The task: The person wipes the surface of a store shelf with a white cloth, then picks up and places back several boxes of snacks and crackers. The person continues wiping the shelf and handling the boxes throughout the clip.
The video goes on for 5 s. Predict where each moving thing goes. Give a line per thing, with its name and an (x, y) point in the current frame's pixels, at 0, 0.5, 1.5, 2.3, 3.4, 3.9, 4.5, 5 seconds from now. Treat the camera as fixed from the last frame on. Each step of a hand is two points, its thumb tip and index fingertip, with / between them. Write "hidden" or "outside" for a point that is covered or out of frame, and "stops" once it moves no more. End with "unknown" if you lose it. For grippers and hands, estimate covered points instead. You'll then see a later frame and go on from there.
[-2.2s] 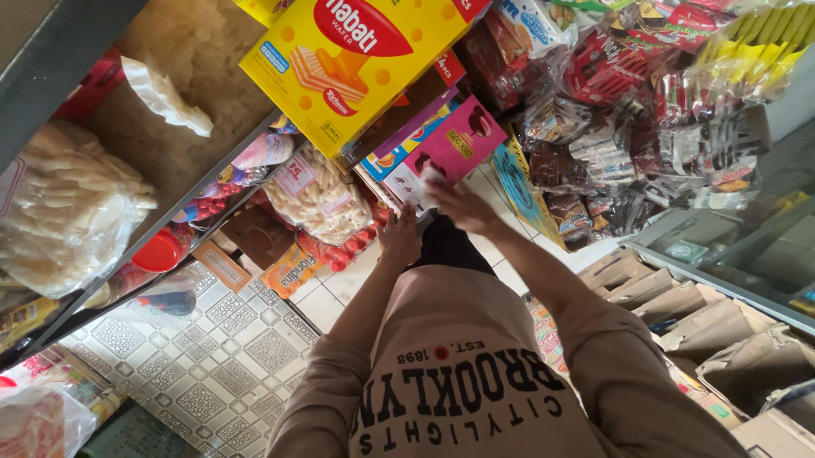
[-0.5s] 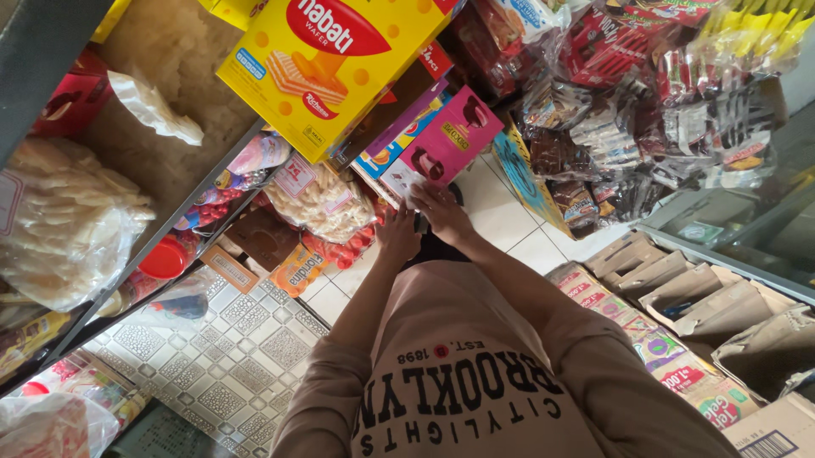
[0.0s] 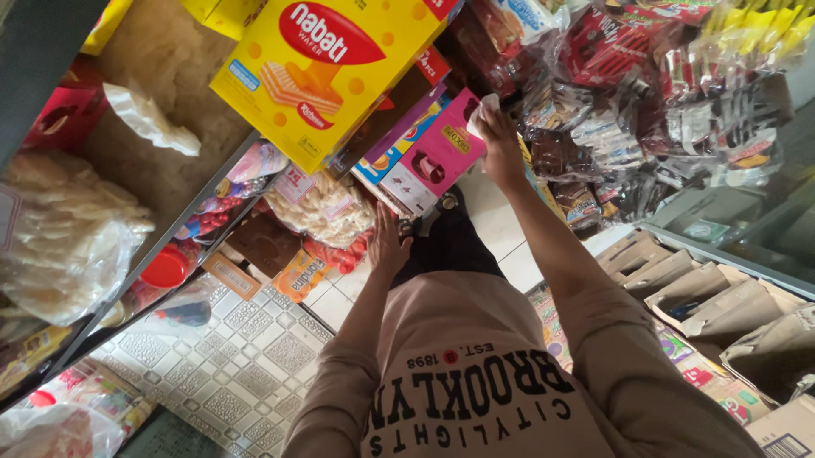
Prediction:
pink Choco Pie box: (434, 155) (432, 160) (432, 165) (439, 179) (486, 171) (498, 157) (521, 165) (488, 160)
white wiping cloth: (481, 117) (475, 118) (486, 137) (511, 136) (516, 126) (498, 191) (561, 197) (595, 179)
left hand: (411, 240)/(380, 203) (418, 224)/(369, 183) (414, 223)/(388, 186) (429, 196)/(401, 164) (411, 219)/(390, 178) (391, 230)/(377, 183) (397, 239)/(450, 203) (351, 250)/(413, 193)
right hand: (483, 144)/(478, 118) (486, 138)/(475, 107) (497, 149)/(489, 128) (512, 145)/(519, 122) (523, 183)/(512, 144) (514, 243)/(488, 224) (529, 262)/(507, 252) (574, 240)/(571, 221)

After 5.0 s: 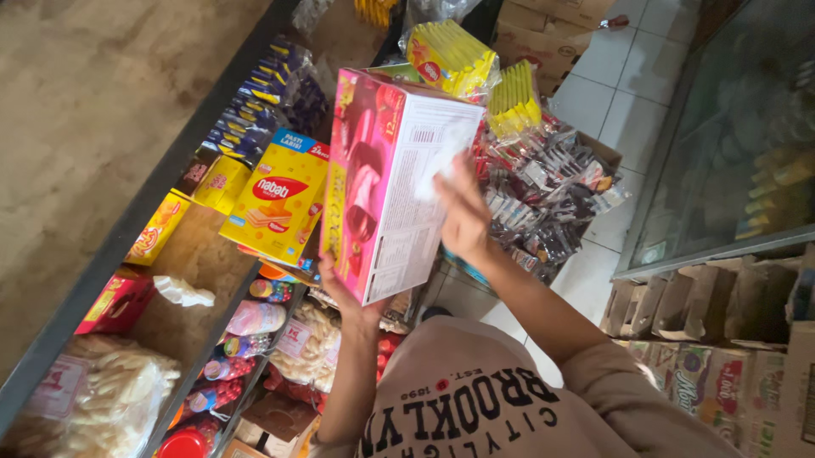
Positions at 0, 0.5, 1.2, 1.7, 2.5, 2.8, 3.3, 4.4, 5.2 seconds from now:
pink Choco Pie box: (395, 184) (367, 211) (286, 302) (252, 316) outside outside outside outside outside
white wiping cloth: (443, 159) (423, 232) (342, 110) (304, 163) stops
left hand: (322, 251)/(357, 218) (286, 282)/(278, 250) (243, 397)/(197, 365) (281, 401)/(197, 380) outside outside outside outside outside
right hand: (454, 197)/(439, 181) (422, 218)/(414, 219) (366, 135)/(357, 120) (314, 177)/(307, 147) (206, 252)/(112, 168) (112, 324)/(32, 208) (15, 432)/outside outside outside

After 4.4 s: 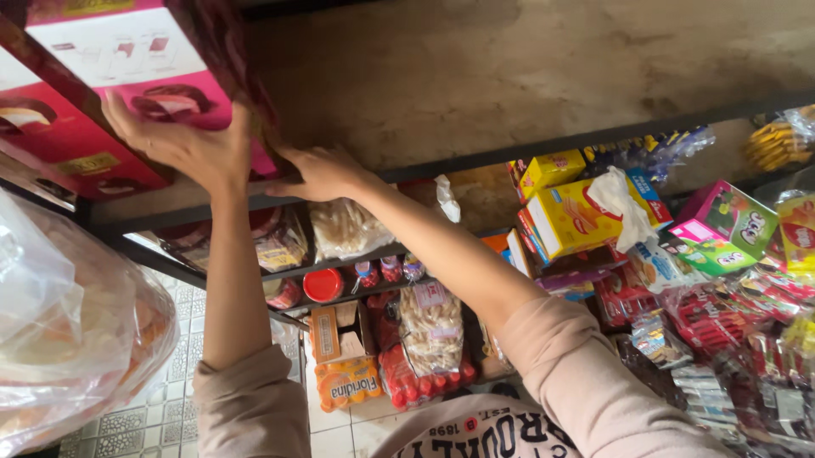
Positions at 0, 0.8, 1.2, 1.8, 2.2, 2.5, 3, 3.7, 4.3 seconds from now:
pink Choco Pie box: (159, 83) (126, 90) (138, 86) (250, 109) (250, 109) (250, 109) hidden hidden hidden
white wiping cloth: (621, 204) (621, 204) (621, 204) (621, 204) (621, 204) (621, 204) (621, 204) (596, 170) (598, 170)
left hand: (226, 113)/(113, 100) (214, 117)/(118, 122) (233, 130)/(162, 135) (293, 144)/(288, 152) (414, 144)/(406, 145) (484, 145)/(483, 133) (539, 144)/(534, 114) (573, 193)/(552, 165) (532, 210)/(508, 183)
right hand: (268, 196)/(270, 135) (240, 168)/(234, 128) (254, 163)/(242, 140) (313, 163)/(305, 147) (416, 157)/(420, 146) (481, 159)/(486, 138) (532, 158)/(533, 130) (581, 203)/(583, 183) (586, 185)/(593, 168)

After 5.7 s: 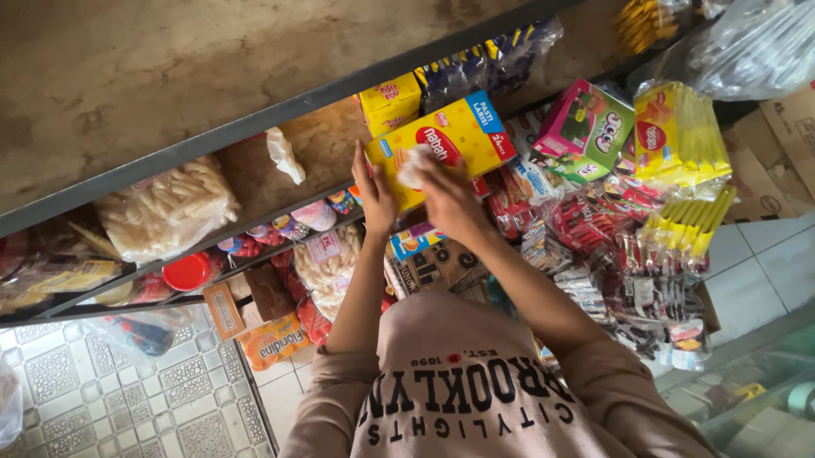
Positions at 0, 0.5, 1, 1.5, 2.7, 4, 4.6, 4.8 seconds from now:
white wiping cloth: (415, 167) (438, 123) (397, 176) (391, 153) (371, 152) (528, 143) (486, 117) (424, 147)
red Choco Pie box: hidden hidden hidden hidden (247, 185) (448, 132) (486, 117) (487, 113)
crumpled white tissue: (285, 155) (285, 155) (285, 155) (286, 156) (315, 158) stops
left hand: (377, 167)/(359, 143) (374, 169)/(358, 146) (369, 169)/(358, 147) (304, 149)/(280, 151) (275, 145)/(222, 165) (417, 217)/(344, 198) (436, 187)/(387, 136) (430, 170)/(374, 122)
right hand: (423, 189)/(409, 171) (440, 145)/(439, 119) (415, 205)/(391, 185) (408, 179)/(382, 155) (388, 178)/(365, 153) (542, 108)/(534, 93) (475, 137)/(477, 106) (412, 168)/(405, 131)

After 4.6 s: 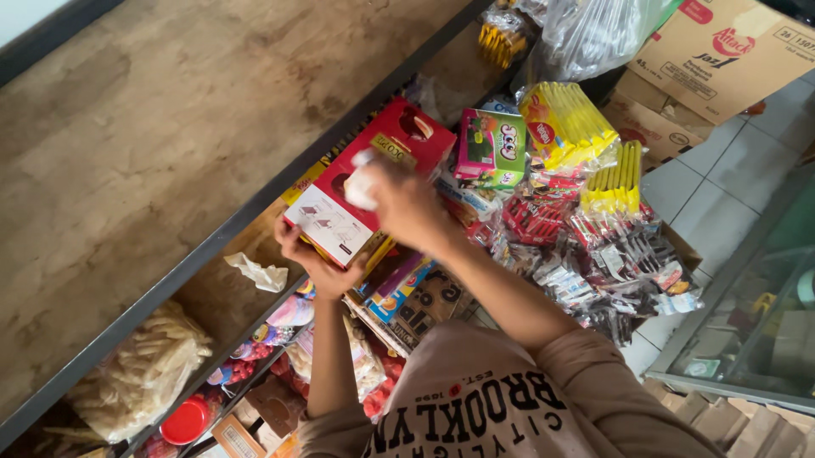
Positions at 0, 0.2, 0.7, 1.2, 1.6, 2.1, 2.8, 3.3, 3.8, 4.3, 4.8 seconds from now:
white wiping cloth: (363, 182) (318, 233) (391, 122) (309, 212) (391, 131) (310, 215) (387, 126) (306, 210) (387, 141) (298, 237) (394, 195)
red Choco Pie box: (369, 178) (371, 173) (354, 189) (370, 175) (357, 190) (366, 174) (351, 190) (367, 177) (355, 190) (366, 174) (356, 183)
left hand: (363, 250)/(297, 230) (353, 238)/(283, 223) (364, 248)/(305, 226) (366, 247)/(290, 230) (366, 249)/(306, 222) (364, 246)/(289, 225) (367, 252)/(286, 226) (369, 252)/(282, 232) (370, 253)/(279, 234) (355, 242)/(275, 233) (356, 249)/(297, 225)
right hand: (372, 196)/(361, 171) (329, 248)/(306, 222) (398, 135)/(388, 111) (327, 227)/(298, 204) (402, 145)/(386, 133) (330, 229)/(301, 206) (396, 134)/(383, 112) (330, 232)/(299, 211) (400, 153)/(381, 128) (317, 252)/(289, 232) (401, 201)/(385, 187)

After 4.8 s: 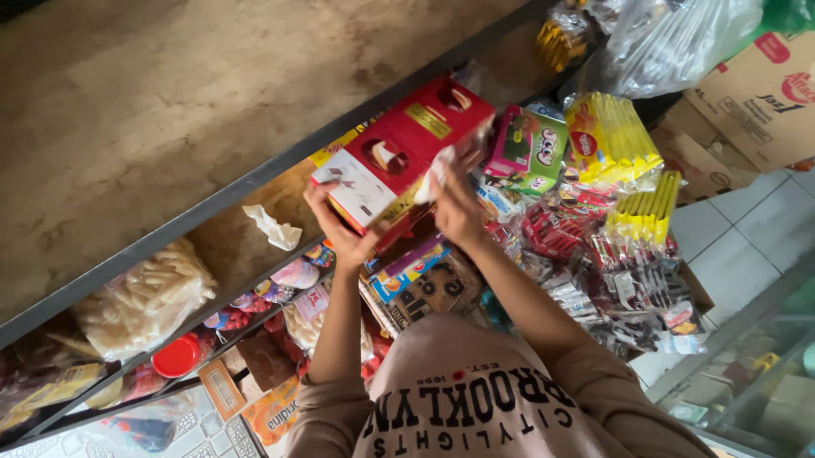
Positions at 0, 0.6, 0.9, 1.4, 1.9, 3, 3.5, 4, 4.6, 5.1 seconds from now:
white wiping cloth: (434, 176) (377, 239) (455, 131) (370, 250) (387, 250) (422, 223) (548, 117) hidden hidden (534, 153)
red Choco Pie box: (401, 155) (417, 156) (411, 176) (422, 155) (431, 149) (421, 153) (433, 176) (446, 197) (439, 137) (445, 197)
left hand: (386, 222)/(335, 185) (356, 213)/(323, 192) (353, 225)/(328, 200) (349, 220)/(369, 201) (348, 225)/(368, 206) (339, 230)/(370, 193) (333, 239)/(347, 201) (363, 255)/(312, 164) (426, 214)/(329, 128) (396, 229)/(430, 172)
right hand: (439, 183)/(428, 165) (399, 250)/(372, 235) (473, 159)/(452, 121) (379, 273)/(365, 253) (409, 281)/(398, 275) (415, 250)/(410, 218) (569, 150)/(537, 94) (569, 127)/(532, 120) (507, 166)/(477, 134) (532, 198)/(543, 92)

